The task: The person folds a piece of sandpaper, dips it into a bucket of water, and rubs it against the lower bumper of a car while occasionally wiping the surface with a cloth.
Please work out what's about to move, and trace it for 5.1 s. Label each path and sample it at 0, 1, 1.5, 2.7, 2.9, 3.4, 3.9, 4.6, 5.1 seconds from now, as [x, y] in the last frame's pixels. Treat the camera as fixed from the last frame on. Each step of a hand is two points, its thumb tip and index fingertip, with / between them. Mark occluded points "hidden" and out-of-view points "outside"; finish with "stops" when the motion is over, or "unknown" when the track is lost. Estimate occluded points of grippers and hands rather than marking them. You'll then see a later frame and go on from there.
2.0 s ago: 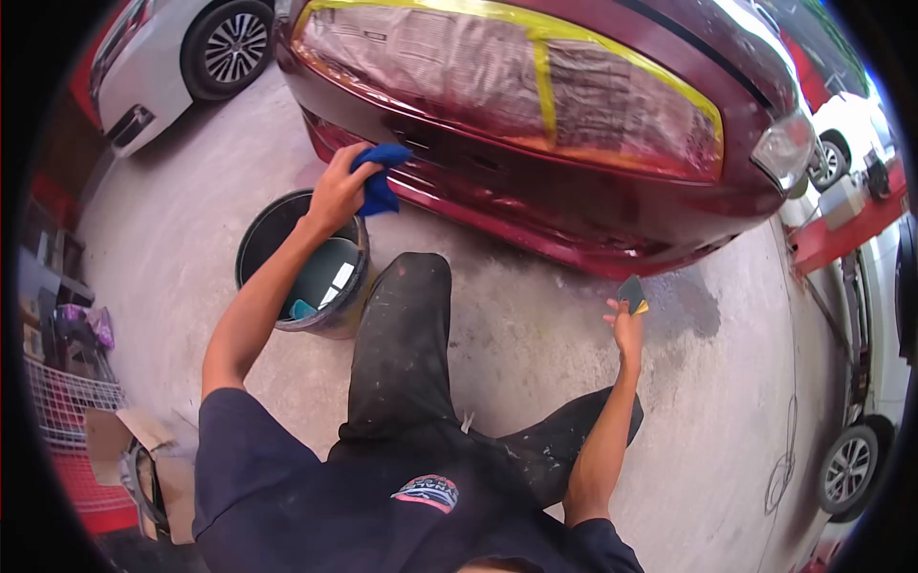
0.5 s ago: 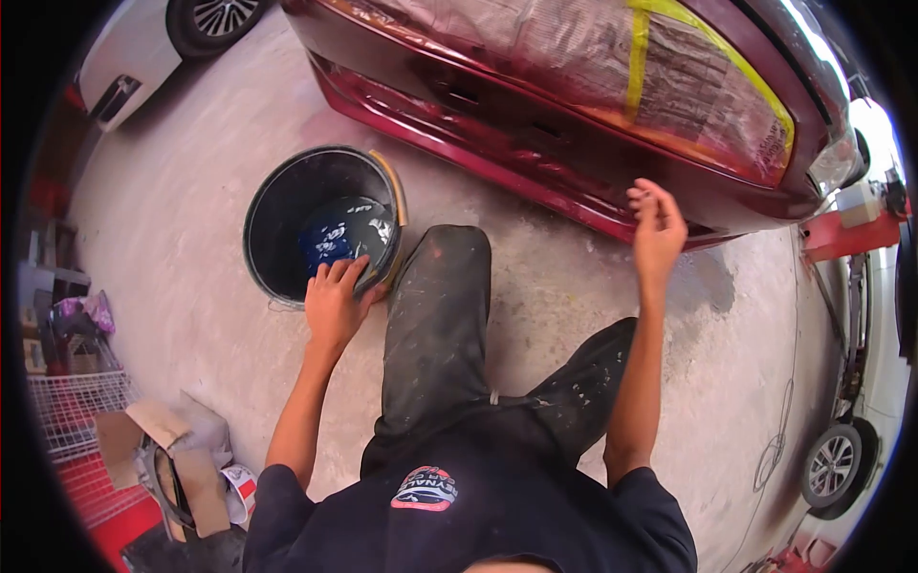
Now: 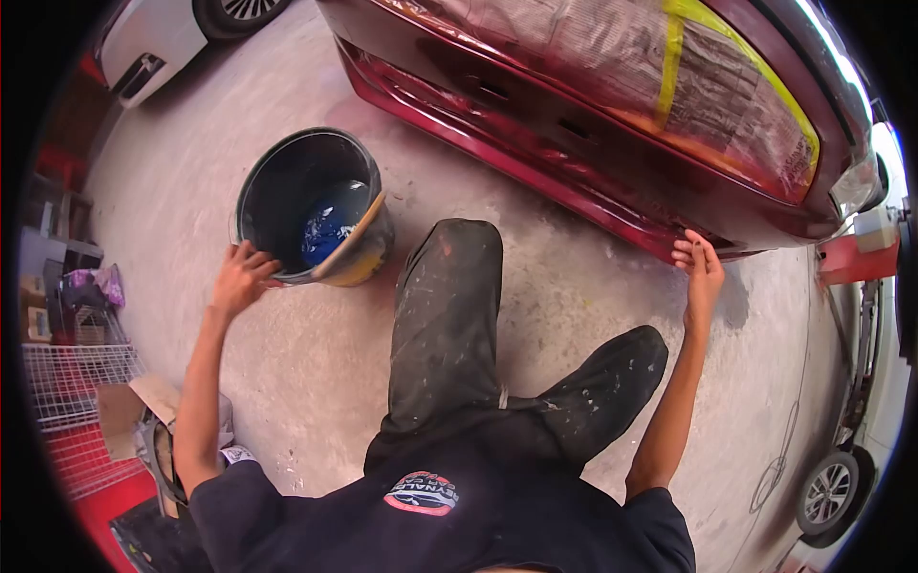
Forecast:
black plastic bucket: [314, 208] [260, 224] [286, 220] stops
folded gray sandpaper with yellow backing: hidden hidden hidden [362, 108] [511, 158] [516, 159] [517, 158] stops
left hand: [275, 284]/[277, 263] [273, 301]/[245, 289] [285, 231]/[287, 223] [387, 117]/[372, 121] [532, 164]/[520, 166] [531, 168]/[526, 172] [533, 167]/[529, 173] [540, 162]/[534, 166] [539, 164]/[535, 165]
right hand: [697, 240]/[687, 231] [581, 261]/[571, 257] [573, 295]/[570, 285] [541, 179]/[533, 189] [531, 184]/[526, 196] [529, 177]/[530, 188] [530, 175]/[527, 185] [538, 176]/[534, 182] [539, 181]/[534, 185]

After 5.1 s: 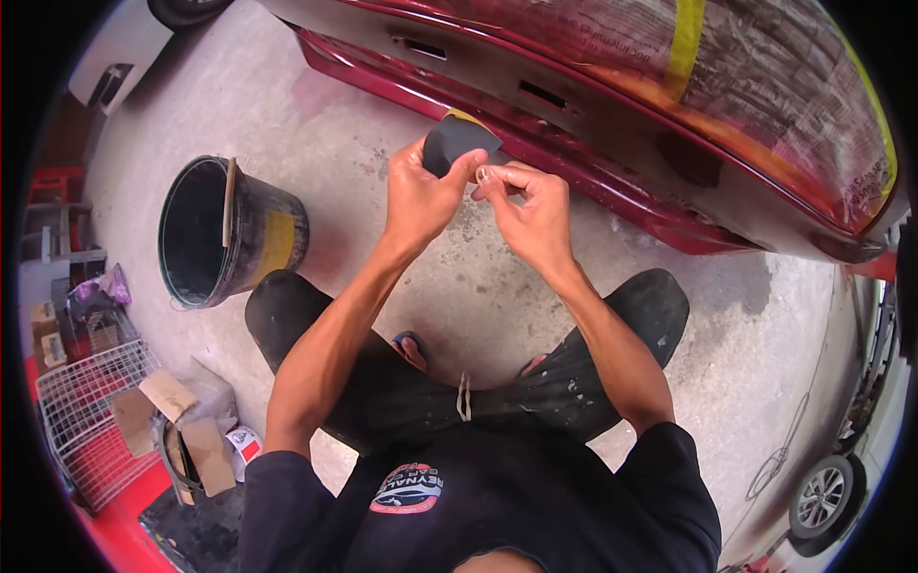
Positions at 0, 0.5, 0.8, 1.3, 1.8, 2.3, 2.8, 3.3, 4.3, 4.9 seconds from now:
folded gray sandpaper with yellow backing: [459, 143] [458, 145] [465, 169] [467, 157] [467, 151] [476, 148] [482, 155] [478, 159] stops
left hand: [482, 153]/[478, 153] [481, 150]/[480, 155] [484, 158]/[490, 168] [504, 167]/[493, 166] [503, 152]/[496, 151] [506, 150]/[499, 153] [517, 157]/[512, 154] stops
right hand: [484, 177]/[478, 181] [499, 170]/[496, 169] [505, 177]/[504, 171] [505, 179]/[504, 172] [506, 173]/[505, 166] [510, 169]/[507, 167] [514, 167]/[508, 160] [512, 167]/[505, 159] [512, 172]/[499, 166] [514, 172]/[500, 165]

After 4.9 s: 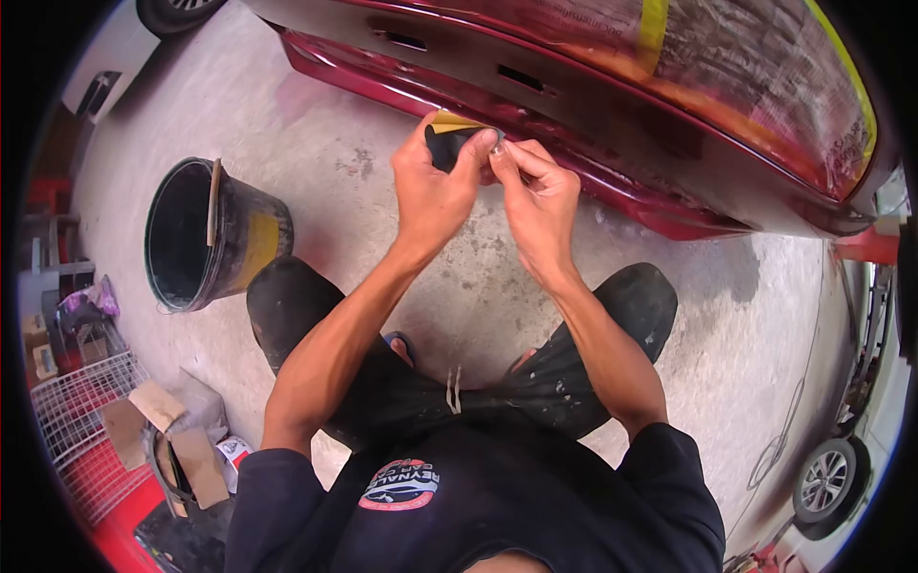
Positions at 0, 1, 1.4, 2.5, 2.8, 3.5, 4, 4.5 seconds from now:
folded gray sandpaper with yellow backing: [456, 142] [459, 149] [457, 144] [436, 134] [444, 138] [451, 149] stops
left hand: [495, 136]/[485, 131] [493, 142]/[484, 140] [489, 140]/[481, 139] [477, 128]/[470, 127] [483, 139]/[476, 137] stops
right hand: [494, 152]/[480, 147] [493, 150]/[480, 142] [491, 151]/[476, 143] [492, 140]/[473, 147] [491, 145]/[474, 153] [491, 151]/[481, 164] stops

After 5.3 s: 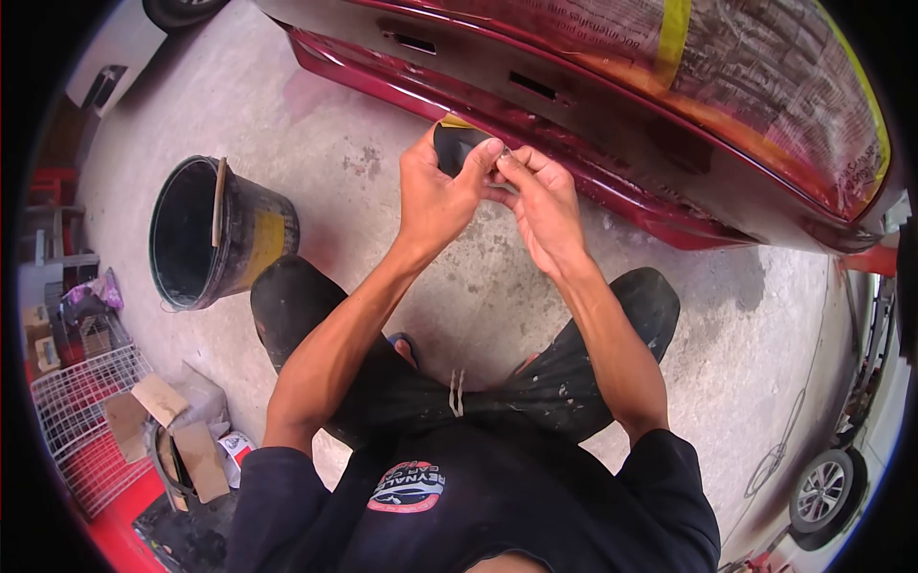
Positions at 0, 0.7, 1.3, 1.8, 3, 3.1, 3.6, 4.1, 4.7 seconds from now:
folded gray sandpaper with yellow backing: [462, 146] [463, 146] [467, 146] [472, 145] [472, 134] [474, 134] [478, 137] [482, 131] [484, 131]
left hand: [497, 145]/[492, 145] [502, 145]/[494, 153] [511, 138]/[502, 151] [511, 138]/[501, 153] [508, 137]/[499, 144] [511, 138]/[501, 143] [517, 144]/[507, 147] [517, 135]/[508, 146] [519, 134]/[511, 141]
right hand: [500, 153]/[496, 170] [498, 156]/[494, 163] [500, 153]/[500, 162] [503, 155]/[506, 161] [509, 150]/[505, 154] [509, 151]/[506, 154] [511, 157]/[507, 165] [510, 155]/[504, 162] [511, 153]/[502, 159]

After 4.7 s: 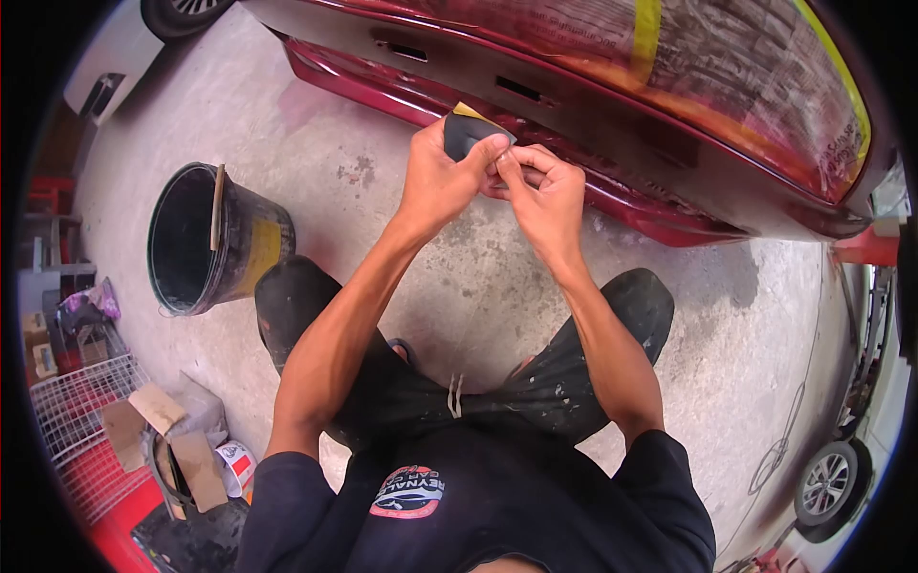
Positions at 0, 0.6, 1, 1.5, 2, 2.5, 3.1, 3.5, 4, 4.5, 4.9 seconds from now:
folded gray sandpaper with yellow backing: [473, 132] [474, 134] [474, 136] [474, 137] [477, 138] [475, 141] [476, 147] [477, 146] [452, 122] [476, 135] [479, 134]
left hand: [506, 134]/[499, 140] [503, 139]/[497, 139] [502, 140]/[497, 143] [502, 141]/[494, 142] [504, 140]/[497, 144] [499, 142]/[494, 143] [502, 143]/[497, 145] [503, 140]/[496, 144] [486, 116]/[482, 122] [518, 135]/[513, 136] [520, 134]/[514, 135]
right hand: [499, 153]/[491, 159] [500, 148]/[486, 157] [498, 147]/[487, 154] [500, 152]/[489, 154] [503, 154]/[497, 154] [498, 156]/[497, 154] [500, 155]/[499, 152] [501, 156]/[500, 151] [504, 138]/[494, 137] [519, 140]/[508, 142] [518, 141]/[504, 145]

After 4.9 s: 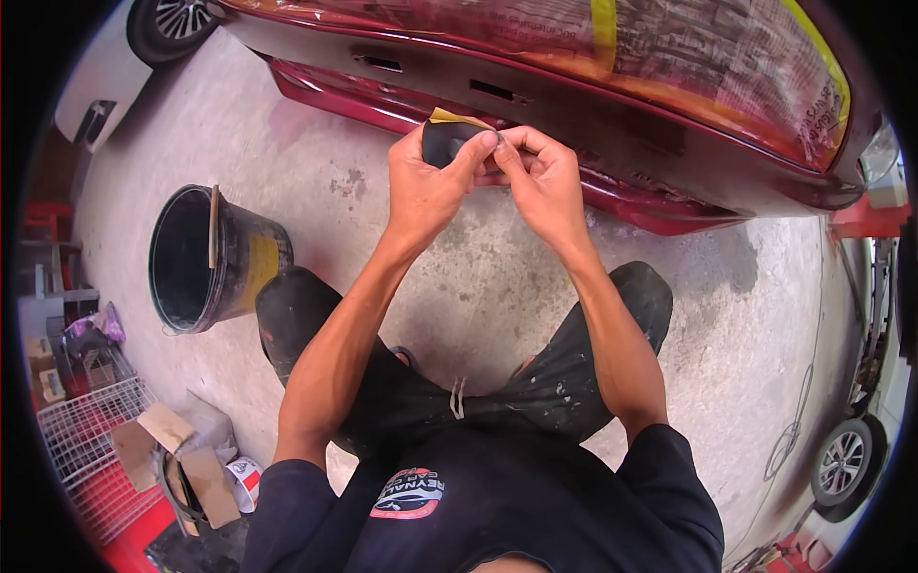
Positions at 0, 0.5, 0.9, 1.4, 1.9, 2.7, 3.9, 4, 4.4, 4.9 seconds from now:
folded gray sandpaper with yellow backing: [453, 138] [456, 141] [451, 140] [456, 147] [431, 119] [463, 148] [461, 144] stops
left hand: [492, 133]/[487, 136] [493, 138]/[489, 143] [488, 135]/[481, 145] [490, 135]/[485, 149] [466, 108]/[463, 120] [498, 144]/[491, 145] stops

